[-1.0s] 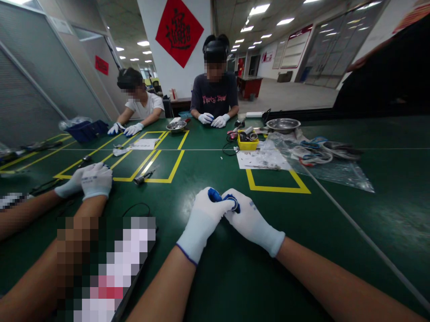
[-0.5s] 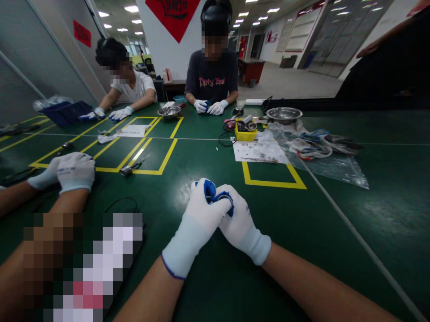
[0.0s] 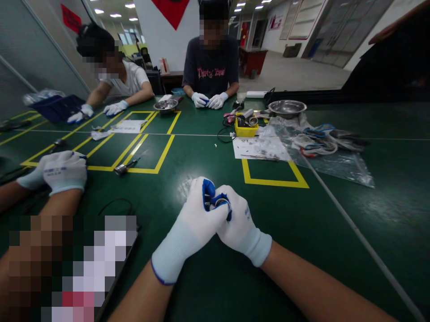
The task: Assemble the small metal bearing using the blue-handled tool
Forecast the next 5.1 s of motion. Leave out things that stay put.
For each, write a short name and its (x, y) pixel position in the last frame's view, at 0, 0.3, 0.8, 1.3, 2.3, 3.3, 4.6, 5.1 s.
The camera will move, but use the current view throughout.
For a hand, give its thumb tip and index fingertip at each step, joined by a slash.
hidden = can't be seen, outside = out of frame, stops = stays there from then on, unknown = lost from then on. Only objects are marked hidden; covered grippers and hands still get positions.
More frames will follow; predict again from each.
cylindrical metal motor housing with shaft: (222, 206) (224, 202) (229, 195) (229, 192) (225, 195) (238, 187) (233, 192) (233, 192)
left hand: (224, 205)/(216, 198) (225, 200)/(215, 196) (192, 183)/(195, 176) (194, 197)/(191, 196) (201, 191)/(201, 190) (224, 217)/(225, 211) (210, 193)/(216, 188) (211, 194)/(216, 189)
right hand: (211, 207)/(213, 208) (210, 204)/(212, 204) (216, 195)/(219, 195) (217, 194)/(220, 195) (213, 198)/(213, 198) (225, 189)/(226, 186) (213, 190)/(215, 192) (215, 190)/(217, 194)

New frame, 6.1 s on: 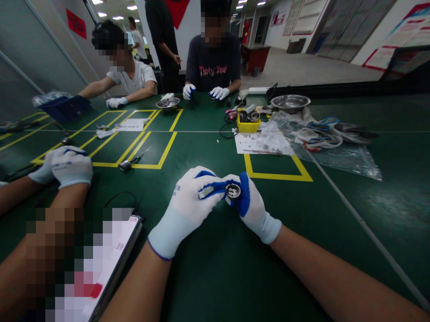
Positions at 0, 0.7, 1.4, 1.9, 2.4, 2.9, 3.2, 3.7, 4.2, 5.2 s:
cylindrical metal motor housing with shaft: (234, 190) (233, 199) (237, 199) (237, 202) (234, 200) (231, 199) (232, 202) (235, 185) (229, 185) (232, 191)
left hand: (220, 191)/(225, 187) (231, 199)/(229, 203) (231, 202)/(234, 199) (234, 203)/(233, 205) (232, 201)/(232, 201) (229, 199)/(221, 190) (225, 194)/(213, 171) (211, 198)/(208, 196) (207, 183)/(211, 179) (219, 188)/(222, 185)

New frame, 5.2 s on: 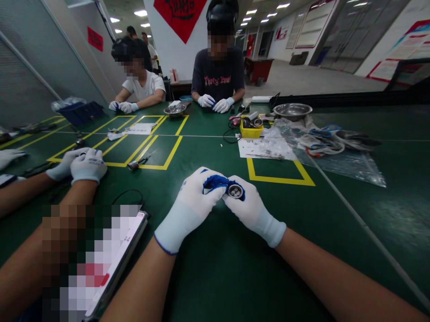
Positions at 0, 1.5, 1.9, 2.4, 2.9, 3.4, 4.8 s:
cylindrical metal motor housing with shaft: (235, 191) (232, 200) (231, 195) (231, 185) (172, 164) (171, 149) (157, 132)
left hand: (222, 188)/(225, 185) (230, 201)/(227, 197) (222, 190)/(224, 182) (233, 193)/(231, 178) (176, 167)/(169, 157) (172, 154)/(169, 146) (155, 146)/(146, 144)
right hand: (220, 194)/(221, 193) (215, 204)/(215, 199) (219, 198)/(222, 184) (222, 196)/(233, 164) (218, 189)/(216, 173) (216, 189)/(214, 176) (222, 182)/(217, 178)

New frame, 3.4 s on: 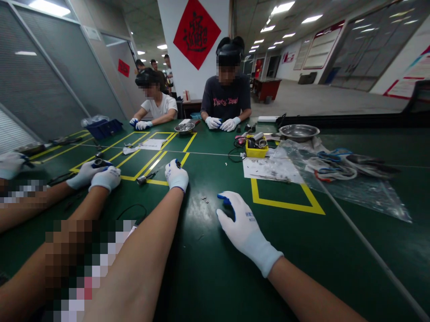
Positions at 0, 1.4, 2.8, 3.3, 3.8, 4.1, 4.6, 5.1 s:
cylindrical metal motor housing with shaft: (178, 165) (167, 148) hidden hidden hidden hidden hidden hidden
cylindrical metal motor housing with shaft: (142, 180) (142, 180) (247, 189) (245, 199) stops
left hand: (179, 170)/(177, 161) (164, 161)/(156, 159) (222, 181)/(223, 175) (204, 197)/(203, 195) (207, 197)/(205, 195) (202, 192)/(203, 190) (224, 196)/(224, 186) (232, 202)/(231, 195)
right hand: (219, 209)/(217, 196) (224, 202)/(221, 198) (238, 193)/(241, 182) (236, 203)/(234, 195) (235, 204)/(232, 197) (235, 205)/(231, 196) (236, 204)/(233, 199) (235, 207)/(231, 202)

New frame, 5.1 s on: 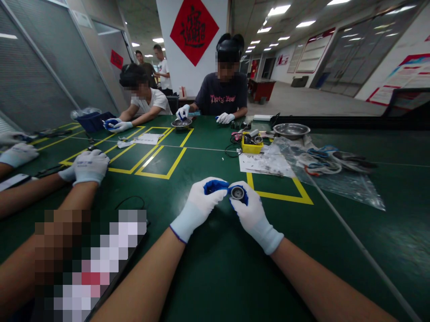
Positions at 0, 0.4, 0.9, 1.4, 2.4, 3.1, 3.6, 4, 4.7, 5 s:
left hand: (230, 192)/(228, 186) (232, 197)/(233, 192) (235, 199)/(234, 198) (231, 199)/(232, 203) (207, 194)/(208, 193) (224, 188)/(224, 182) (227, 193)/(228, 184) (227, 192)/(226, 186) (221, 189)/(223, 182) (222, 192)/(225, 183)

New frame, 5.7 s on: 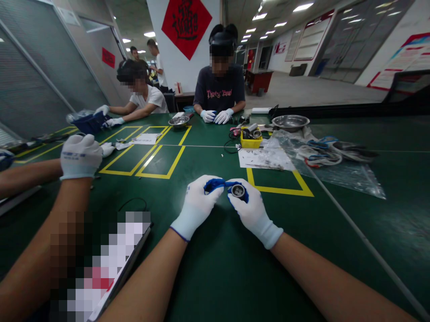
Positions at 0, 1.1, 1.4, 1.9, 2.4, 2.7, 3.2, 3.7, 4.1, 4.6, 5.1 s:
cylindrical metal motor housing with shaft: (238, 191) (240, 188) (242, 188) (242, 190) (242, 190) (237, 197) (239, 198) (234, 198) (236, 196) (243, 188) (245, 184)
left hand: (221, 187)/(223, 182) (227, 190)/(230, 184) (227, 193)/(228, 185) (227, 194)/(230, 185) (226, 191)/(228, 187) (234, 200)/(234, 204) (235, 201)/(233, 204) (232, 199)/(225, 195) (205, 179)/(207, 176) (206, 188)/(206, 186) (210, 189)/(211, 185)
right hand: (229, 194)/(225, 187) (227, 188)/(227, 190) (229, 185)/(229, 188) (230, 186)/(231, 190) (232, 191)/(232, 189) (226, 197)/(228, 200) (226, 198)/(228, 198) (225, 199)/(227, 200) (227, 199)/(230, 197) (231, 192)/(234, 192) (230, 187)/(233, 188)

